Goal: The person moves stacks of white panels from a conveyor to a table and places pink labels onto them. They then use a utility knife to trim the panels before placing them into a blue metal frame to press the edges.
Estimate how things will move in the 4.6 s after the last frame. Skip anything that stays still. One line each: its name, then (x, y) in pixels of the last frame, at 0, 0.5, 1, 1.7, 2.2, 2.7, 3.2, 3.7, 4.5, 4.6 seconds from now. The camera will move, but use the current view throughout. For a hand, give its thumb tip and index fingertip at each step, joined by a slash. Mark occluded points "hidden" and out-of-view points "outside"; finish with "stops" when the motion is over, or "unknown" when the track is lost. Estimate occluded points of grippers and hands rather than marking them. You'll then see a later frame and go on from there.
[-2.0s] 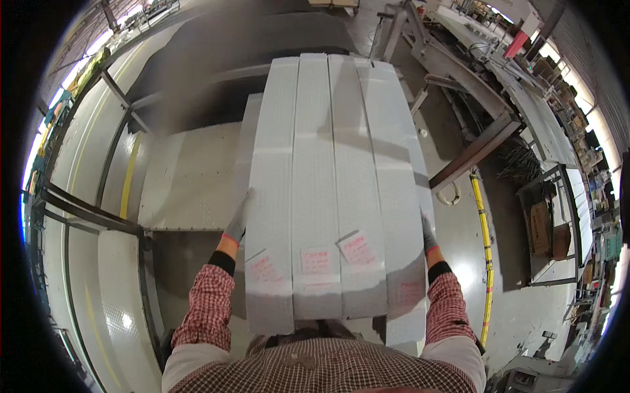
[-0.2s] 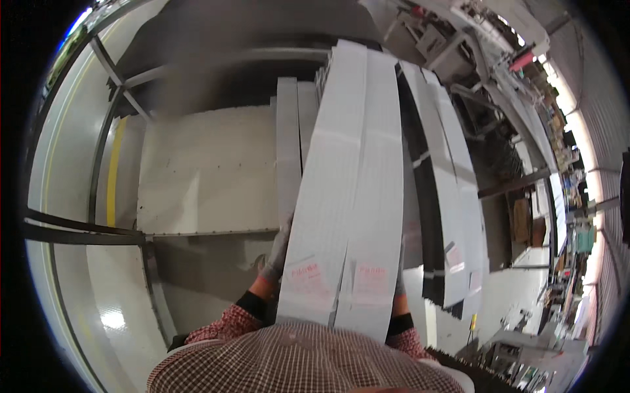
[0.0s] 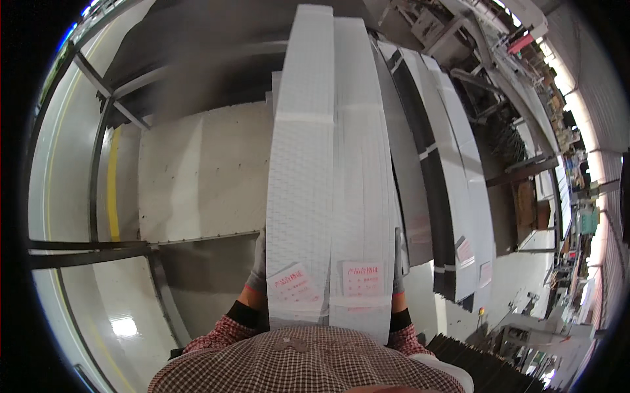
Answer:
white panel bundle with tilted pink label: (300, 162) (240, 156) (279, 188) (294, 164) (291, 162) (291, 162) (291, 162) (291, 162) hidden hidden
white panel bundle with pink label: (361, 167) (319, 147) (324, 178) (324, 160) (324, 160) (324, 160) (324, 160) hidden hidden hidden
white panel bundle with tilted pink label: (449, 167) (449, 167) (449, 167) (449, 167) (449, 167) (441, 194) (443, 207) (375, 184) (306, 167) (288, 163)
white panel bundle with pink label: (474, 177) (474, 177) (474, 177) (474, 177) (474, 177) (464, 201) (459, 205) (413, 167) (327, 159) (327, 159)
left hand: (267, 227)/(286, 221) (225, 275)/(245, 268) (256, 238)/(274, 237) (282, 206)/(291, 209) (324, 206)/(326, 201) (415, 240)/(412, 235) (413, 246)/(411, 236) (347, 230)/(346, 214) (293, 200)/(292, 205) (272, 204)/(278, 205)
right hand: (393, 242)/(375, 232) (367, 215)/(351, 197) (353, 238)/(342, 235) (338, 260)/(340, 256) (431, 356)/(432, 358) unknown

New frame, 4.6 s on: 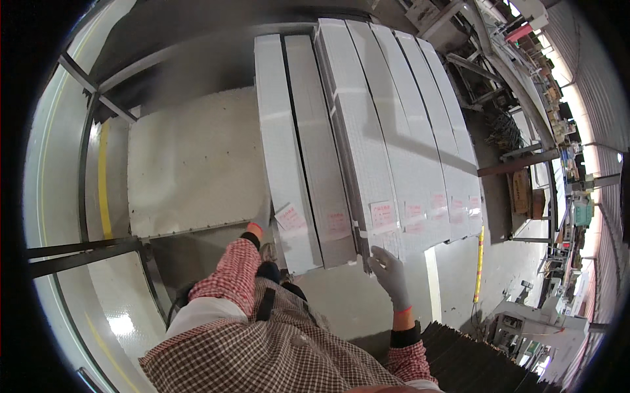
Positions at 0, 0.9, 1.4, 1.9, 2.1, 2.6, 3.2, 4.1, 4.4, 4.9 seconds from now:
white panel bundle with tilted pink label: (282, 152) (297, 186) stops
left hand: (266, 194)/(272, 195) (370, 49)/(368, 36) (394, 49)/(388, 36) (410, 54)/(409, 42) (422, 58)/(419, 45) (437, 112)/(439, 100) (205, 241)/(209, 244) (275, 346)/(275, 342) (284, 355)/(285, 351) (328, 330)/(326, 325)
right hand: (370, 259)/(371, 251) (381, 139)/(400, 134) (381, 148)/(400, 144) (376, 144)/(395, 142) (378, 146)/(396, 142) (394, 154)/(413, 149) (412, 164)/(427, 160) (398, 237)/(402, 229) (361, 301)/(360, 296) (420, 287)/(424, 275)

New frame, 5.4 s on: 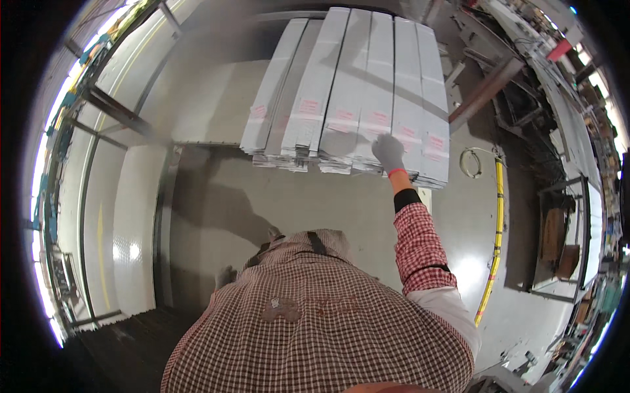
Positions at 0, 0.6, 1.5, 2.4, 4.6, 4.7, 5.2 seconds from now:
strapped white panel bundle with pink label: (317, 79) (317, 79) (322, 79) (285, 73) hidden hidden hidden
left hand: (222, 265)/(226, 264) (239, 224)/(239, 223) (296, 75)/(313, 77) (255, 64)/(266, 67) (532, 315)/(530, 314) (523, 288)/(520, 285) (535, 249)/(534, 248)
right hand: (376, 144)/(380, 143) (317, 165)/(311, 169) (300, 145)/(313, 141) (254, 85)/(255, 87) (416, 342)/(414, 339) (441, 337)/(437, 334) (535, 322)/(531, 321)

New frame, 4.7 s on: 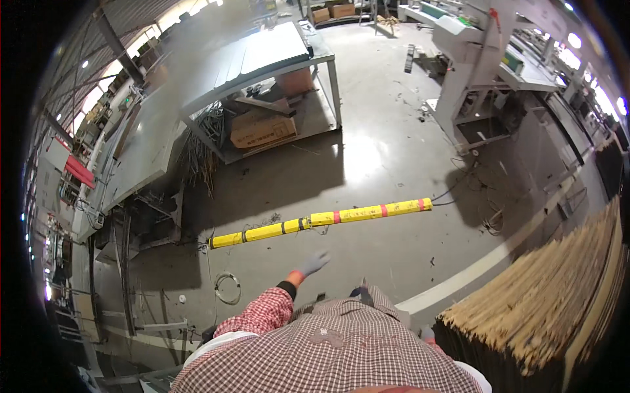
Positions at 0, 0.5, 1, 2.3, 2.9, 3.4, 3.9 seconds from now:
left hand: (330, 260)/(328, 256) (279, 211)/(279, 213) (342, 66)/(338, 67) (314, 38)/(310, 40) (308, 29)/(305, 33) (308, 31)/(310, 31) (300, 28)/(301, 33)
right hand: (416, 329)/(414, 330) (379, 153)/(378, 158) (418, 122)/(417, 125) (399, 44)/(399, 44) (326, 24)/(325, 26) (290, 25)/(289, 27) (276, 33)/(276, 34)

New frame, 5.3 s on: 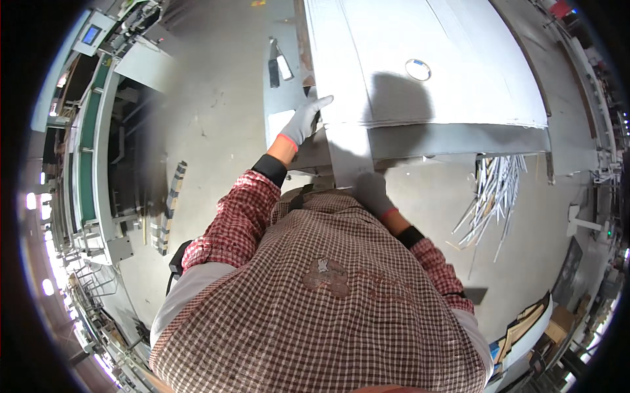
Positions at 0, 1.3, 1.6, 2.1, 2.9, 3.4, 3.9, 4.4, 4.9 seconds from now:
narrow white cardboard panel: (348, 152) (349, 149) (348, 153) (346, 160) (357, 164) stops
long thin white strip: hidden hidden hidden hidden (450, 282) (485, 286) (491, 237) (491, 206) (498, 240)
left hand: (330, 93)/(337, 97) (343, 173)/(348, 173) (338, 169)/(347, 169) (324, 163)/(331, 164) (443, 272)/(444, 272) (485, 264)/(490, 265) (497, 214)/(492, 213) (500, 221)/(499, 219) (506, 231)/(505, 235)
right hand: (355, 176)/(357, 173) (348, 161)/(348, 153) (350, 157)/(349, 150) (322, 179)/(331, 176) (446, 372)/(447, 371) (460, 367)/(461, 365) (503, 212)/(502, 211) (486, 202)/(487, 200) (476, 313)/(476, 312)

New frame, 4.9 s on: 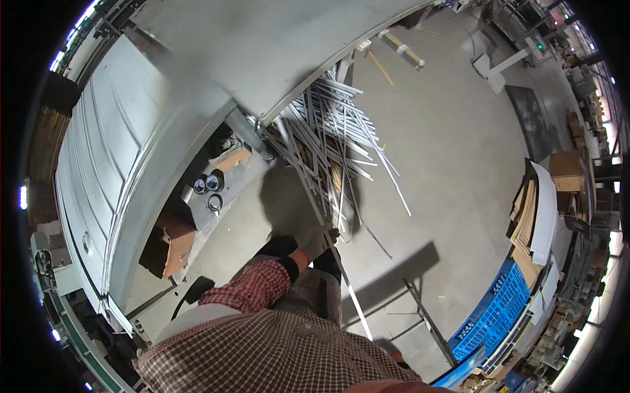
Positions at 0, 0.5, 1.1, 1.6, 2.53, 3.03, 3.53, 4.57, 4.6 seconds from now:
long thin white strip: (330, 241) (228, 284) (167, 330) (159, 340) (141, 320) (156, 323) (157, 327) (138, 323) (137, 324)
left hand: (329, 223)/(337, 226) (219, 323)/(227, 320) (152, 332)/(155, 330) (132, 308)/(134, 308) (118, 298)/(118, 296) (101, 274)/(108, 268) (97, 280)/(102, 274) (105, 285)/(110, 288) (105, 287)/(111, 290)
right hand: (369, 336)/(368, 334) (284, 349)/(284, 343) (219, 382)/(221, 377) (208, 387)/(211, 385) (152, 335)/(154, 330) (186, 362)/(186, 359) (191, 370)/(196, 368) (149, 342)/(154, 342) (148, 343)/(153, 342)

